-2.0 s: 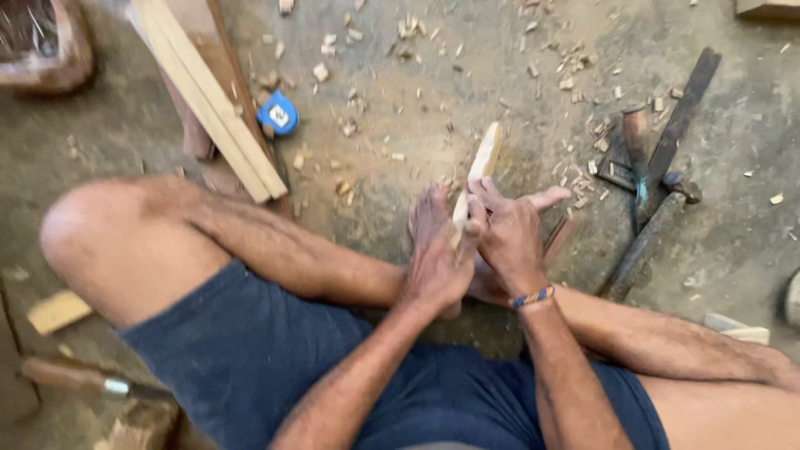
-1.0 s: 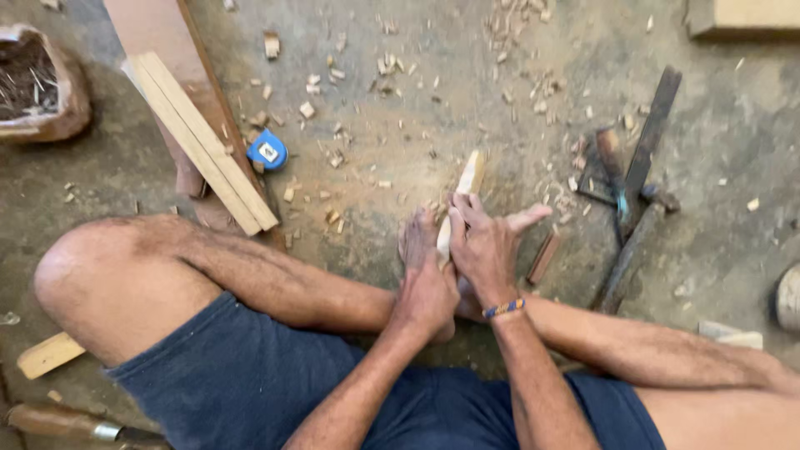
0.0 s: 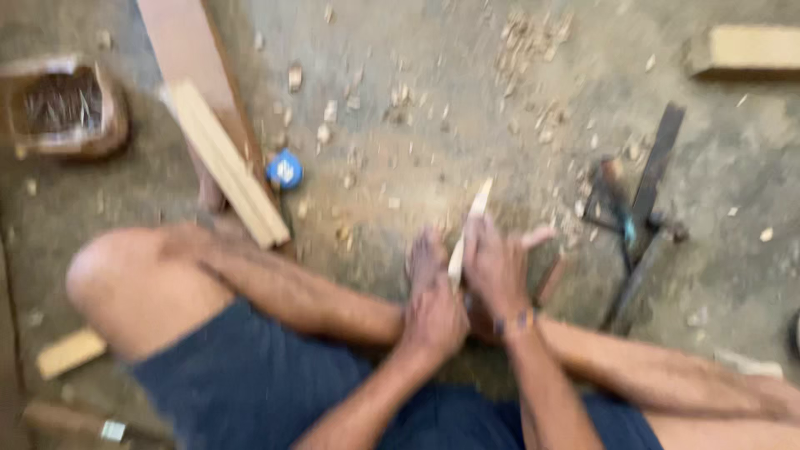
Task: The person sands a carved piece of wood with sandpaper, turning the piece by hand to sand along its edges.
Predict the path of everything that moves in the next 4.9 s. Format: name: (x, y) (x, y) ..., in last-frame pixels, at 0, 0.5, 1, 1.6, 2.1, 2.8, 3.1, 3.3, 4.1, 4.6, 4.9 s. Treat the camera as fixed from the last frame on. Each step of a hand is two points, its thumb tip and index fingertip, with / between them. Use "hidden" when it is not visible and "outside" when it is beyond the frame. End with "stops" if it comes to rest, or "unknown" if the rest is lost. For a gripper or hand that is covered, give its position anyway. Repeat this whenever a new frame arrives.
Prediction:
scalloped carved wood piece: (466, 235) (430, 185) (425, 192) (417, 191) (416, 193) (431, 187) (431, 188) (430, 191) (430, 189) (422, 191) (418, 186)
folded reddish sandpaper: (476, 224) (528, 207) (461, 188) (460, 183) (461, 189) (472, 183) (469, 180) (470, 186) (482, 184) (461, 176) (457, 175)
left hand: (457, 239)/(426, 196) (420, 181)/(397, 172) (404, 184)/(381, 172) (404, 187)/(385, 174) (399, 188)/(381, 177) (414, 200)/(393, 183) (413, 204)/(387, 193) (415, 198)/(392, 186) (405, 197)/(386, 181) stops
right hand: (466, 207)/(467, 195) (529, 199)/(545, 173) (465, 186)/(462, 178) (457, 180)/(456, 183) (461, 182)/(458, 182) (466, 176)/(460, 180) (460, 175)/(457, 175) (464, 185)/(462, 178) (478, 186)/(486, 169) (454, 179)/(452, 177) (451, 174)/(450, 178)

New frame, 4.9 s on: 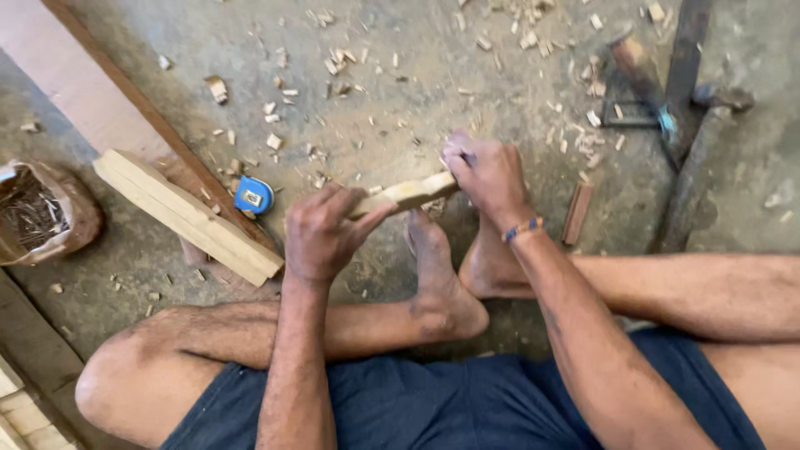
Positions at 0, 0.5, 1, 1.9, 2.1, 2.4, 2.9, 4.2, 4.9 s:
folded reddish sandpaper: (458, 150) (462, 152) (469, 167) (461, 148) (470, 158) (462, 159) (463, 160) (463, 151) (481, 160)
left hand: (391, 215)/(367, 205) (386, 206)/(362, 197) (381, 197)/(354, 185) (379, 196)/(355, 188) (382, 207)/(356, 195) (378, 202)/(355, 193) (380, 193)/(356, 183) stops
right hand: (449, 154)/(452, 155) (449, 153)/(454, 154) (462, 170)/(459, 159) (457, 148)/(459, 156) (465, 155)/(461, 161) (457, 154)/(454, 165) (455, 162)/(454, 158) (458, 153)/(463, 156) (474, 165)/(471, 147)

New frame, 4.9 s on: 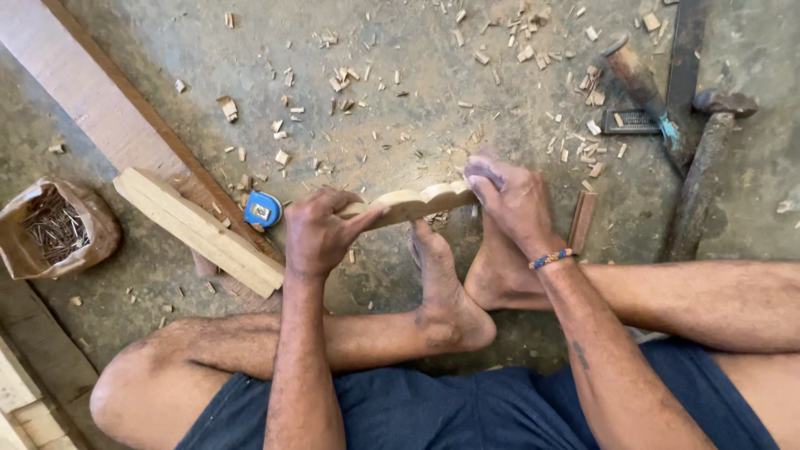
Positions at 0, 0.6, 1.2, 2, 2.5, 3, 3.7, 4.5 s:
folded reddish sandpaper: (481, 171) (483, 165) (487, 170) (473, 157) (468, 177) (459, 159) (461, 170) (466, 174)
right hand: (474, 176)/(471, 159) (472, 164)/(475, 164) (479, 176)/(483, 165) (470, 163)/(477, 137) (460, 179)/(472, 153) (451, 164)/(459, 161) (452, 172)/(458, 161) (454, 176)/(462, 155)

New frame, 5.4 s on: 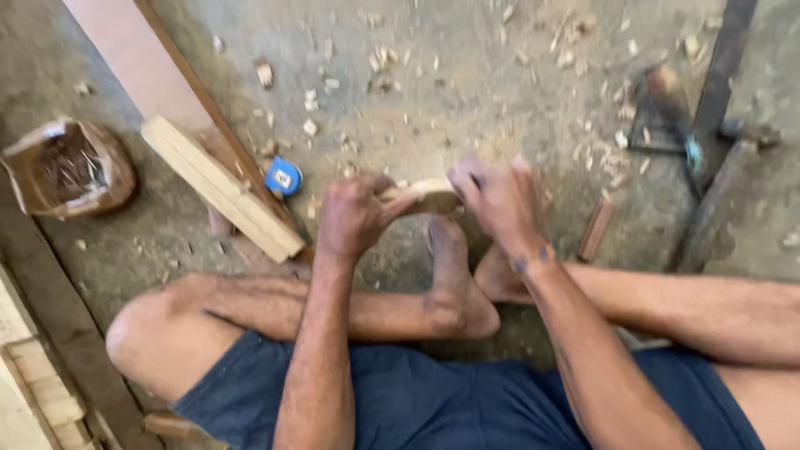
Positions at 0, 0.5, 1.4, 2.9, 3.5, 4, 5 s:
scalloped carved wood piece: (432, 196) (434, 204) (435, 191) (429, 200) (564, 164) (626, 286) (526, 245)
folded reddish sandpaper: (466, 171) (467, 181) (469, 173) (456, 164) (627, 190) (692, 162) (651, 152)
left hand: (413, 208)/(389, 196) (415, 199)/(387, 190) (414, 195)/(389, 194) (385, 151)/(370, 191) (448, 217)/(444, 205) (570, 328)/(592, 234) (520, 269)/(518, 200)
right hand: (451, 175)/(464, 185) (457, 191)/(454, 186) (462, 175)/(469, 159) (463, 170)/(466, 162) (690, 168)/(637, 138) (799, 171)/(704, 120) (665, 136)/(709, 105)

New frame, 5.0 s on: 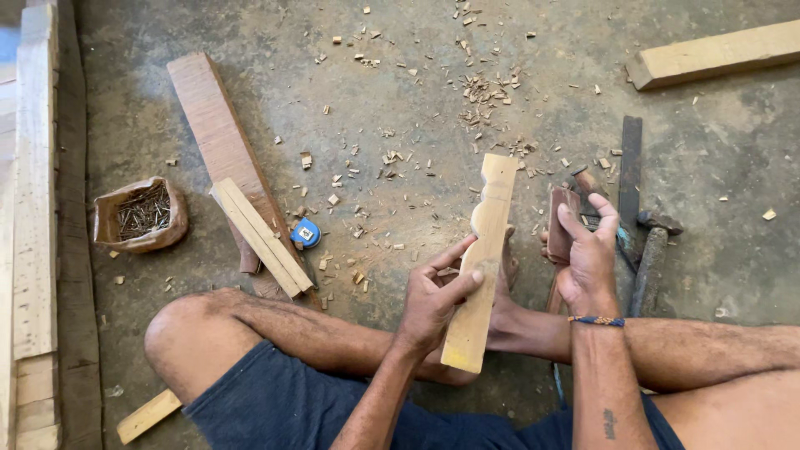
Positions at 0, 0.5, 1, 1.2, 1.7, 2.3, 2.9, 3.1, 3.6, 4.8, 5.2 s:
scalloped carved wood piece: (481, 262) (448, 249) (448, 263) (453, 264) (450, 266) (453, 265) (457, 269) (460, 260) (475, 268) (480, 276) (481, 276)
folded reddish sandpaper: (561, 224) (549, 220) (567, 211) (545, 213) (506, 217) (471, 221) (473, 230) (487, 216) (495, 226) hidden hidden
left hand: (477, 274)/(476, 236) (446, 251)/(456, 242) (441, 296)/(440, 277) (436, 282)/(442, 281) (444, 290)/(437, 284) (448, 295)/(438, 289) (453, 298)/(443, 282) (457, 302)/(447, 287) (478, 307)/(451, 281) (483, 312)/(463, 292) (487, 325)/(463, 303)
right hand: (564, 210)/(589, 198) (552, 221)/(536, 203) (562, 217)/(571, 200) (488, 247)/(484, 233) (463, 250)/(463, 241) (471, 225)/(469, 221) (470, 219)/(472, 222) (487, 215)/(490, 221) (489, 238)/(489, 224) (473, 256)/(481, 252) (478, 248)/(486, 246)

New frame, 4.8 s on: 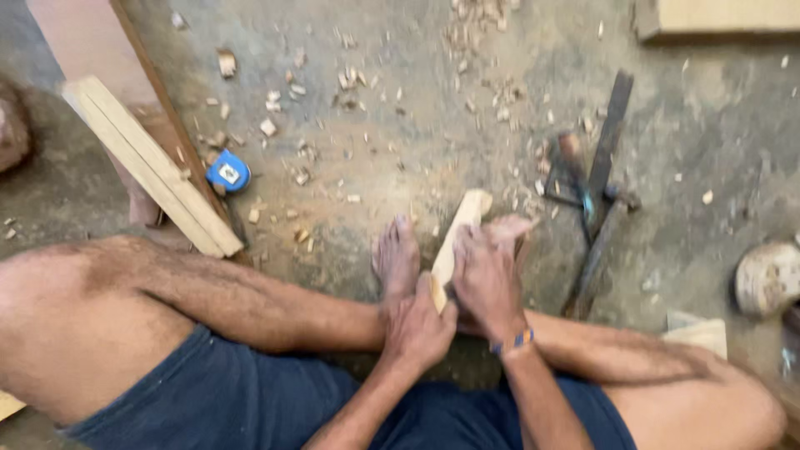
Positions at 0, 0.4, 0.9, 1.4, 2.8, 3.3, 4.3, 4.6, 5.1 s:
scalloped carved wood piece: (454, 247) (453, 245) (429, 213) (399, 198) (418, 203) (414, 205) (422, 213) stops
folded reddish sandpaper: hidden hidden (515, 209) (460, 189) (450, 199) (447, 201) (438, 199) (446, 196) (441, 205)
left hand: (451, 289)/(431, 261) (451, 301)/(426, 272) (396, 226)/(393, 216) (368, 177)/(359, 191) (389, 203)/(380, 199) (389, 194)/(372, 193) (405, 221)/(396, 213) (407, 218)/(392, 214) (400, 214)/(383, 212)
right hand: (459, 230)/(465, 224) (461, 218)/(466, 214) (537, 200)/(538, 196) (451, 200)/(457, 185) (452, 225)/(437, 181) (458, 223)/(440, 180) (453, 222)/(430, 202) (467, 196)/(444, 182) (450, 220)/(424, 191)

